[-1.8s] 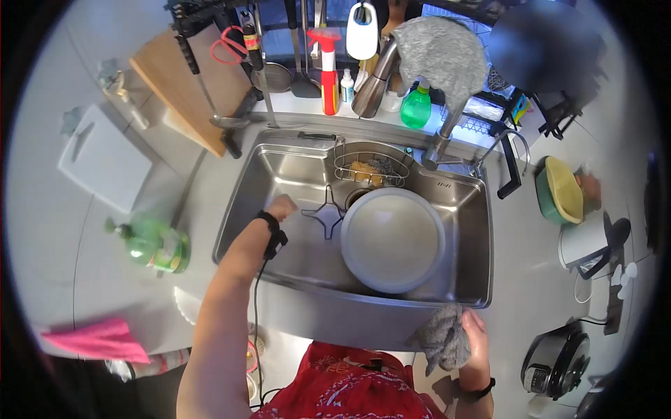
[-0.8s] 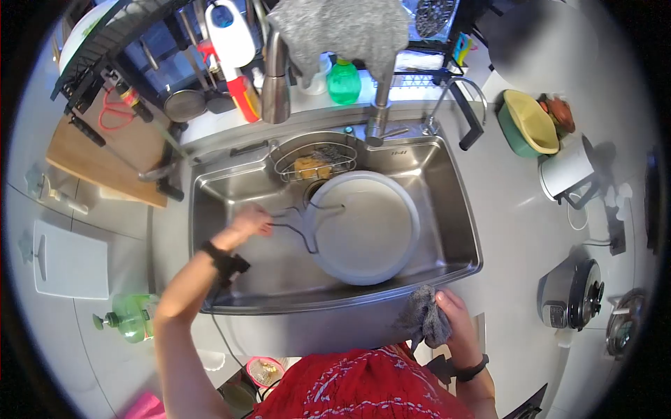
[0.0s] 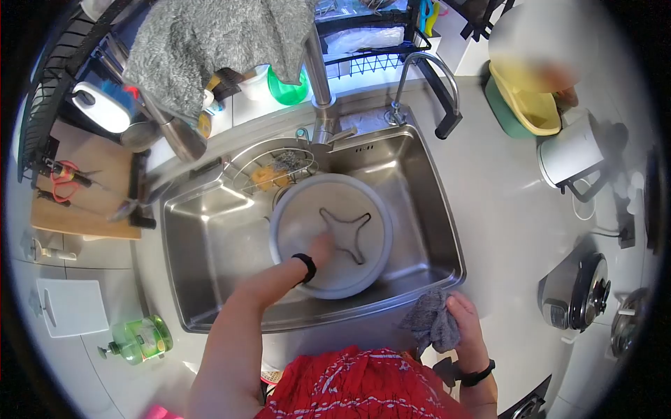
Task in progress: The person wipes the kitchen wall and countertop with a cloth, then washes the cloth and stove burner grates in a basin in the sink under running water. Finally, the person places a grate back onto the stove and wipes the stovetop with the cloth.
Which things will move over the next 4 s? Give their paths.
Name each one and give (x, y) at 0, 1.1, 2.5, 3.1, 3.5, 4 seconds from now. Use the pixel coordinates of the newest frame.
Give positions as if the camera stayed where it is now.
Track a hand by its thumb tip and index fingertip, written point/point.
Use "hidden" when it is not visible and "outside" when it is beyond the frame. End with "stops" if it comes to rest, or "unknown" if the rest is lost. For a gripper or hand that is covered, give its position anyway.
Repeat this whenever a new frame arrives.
four-armed wire burner grate: (344, 234) (303, 235) (252, 265) (224, 245) (291, 261) (301, 240)
gray cleaning cloth: (431, 321) (407, 335) (260, 234) (352, 254) (321, 265) (289, 279)
left hand: (320, 240)/(319, 233) (282, 244)/(280, 241) (218, 279)/(232, 286) (210, 268)/(225, 272) (236, 281)/(253, 285) (269, 294)/(265, 256)
right hand: (450, 297)/(437, 297) (432, 321)/(415, 313) (269, 251)/(270, 234) (368, 240)/(351, 224) (340, 256)/(334, 245) (288, 288)/(285, 267)

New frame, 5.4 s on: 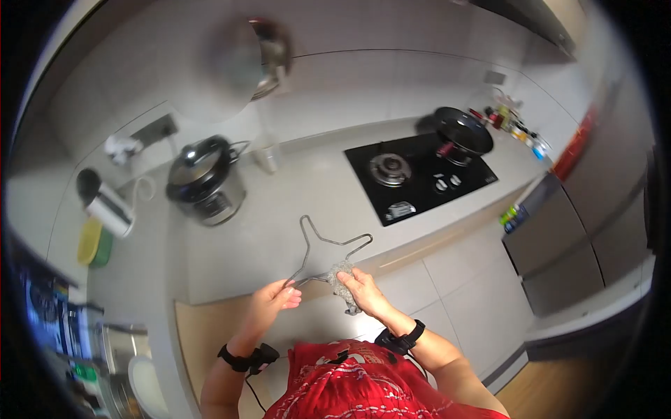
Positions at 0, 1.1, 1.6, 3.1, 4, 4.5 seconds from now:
four-armed wire burner grate: (326, 253) (389, 175) (394, 162) stops
gray cleaning cloth: (344, 284) (434, 228) (444, 219) (434, 217) (427, 206) (421, 194)
left hand: (291, 289)/(293, 283) (374, 174)/(373, 180) (383, 164)/(381, 170) (375, 160)/(374, 166) (379, 176)/(378, 182) (355, 208)/(356, 214)
right hand: (342, 273)/(344, 276) (442, 219)/(437, 224) (448, 210)/(444, 215) (438, 209)/(434, 214) (431, 201)/(434, 203) (412, 198)/(414, 189)

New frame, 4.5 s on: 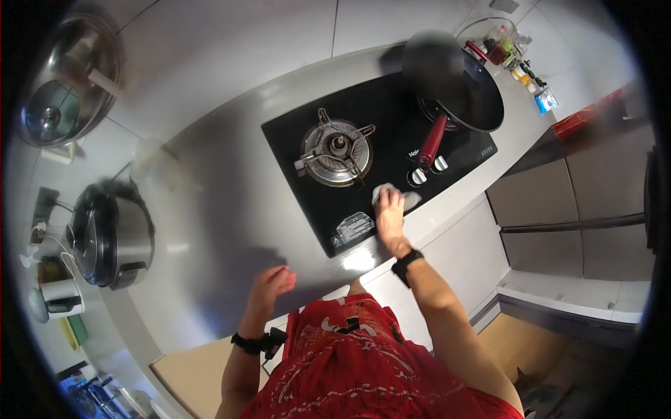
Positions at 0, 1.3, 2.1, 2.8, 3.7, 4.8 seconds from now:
gray cleaning cloth: (391, 197) (315, 266) (306, 261) (355, 248) (306, 285) (381, 219)
left hand: (283, 270)/(288, 269) (276, 278)/(281, 270) (263, 280)/(267, 273) (271, 278)/(275, 273) (300, 286)/(304, 266) (288, 273)/(292, 266)
right hand: (377, 205)/(381, 190) (319, 266)/(319, 262) (313, 265)/(313, 257) (358, 251)/(357, 242) (310, 266)/(308, 260) (384, 227)/(384, 216)

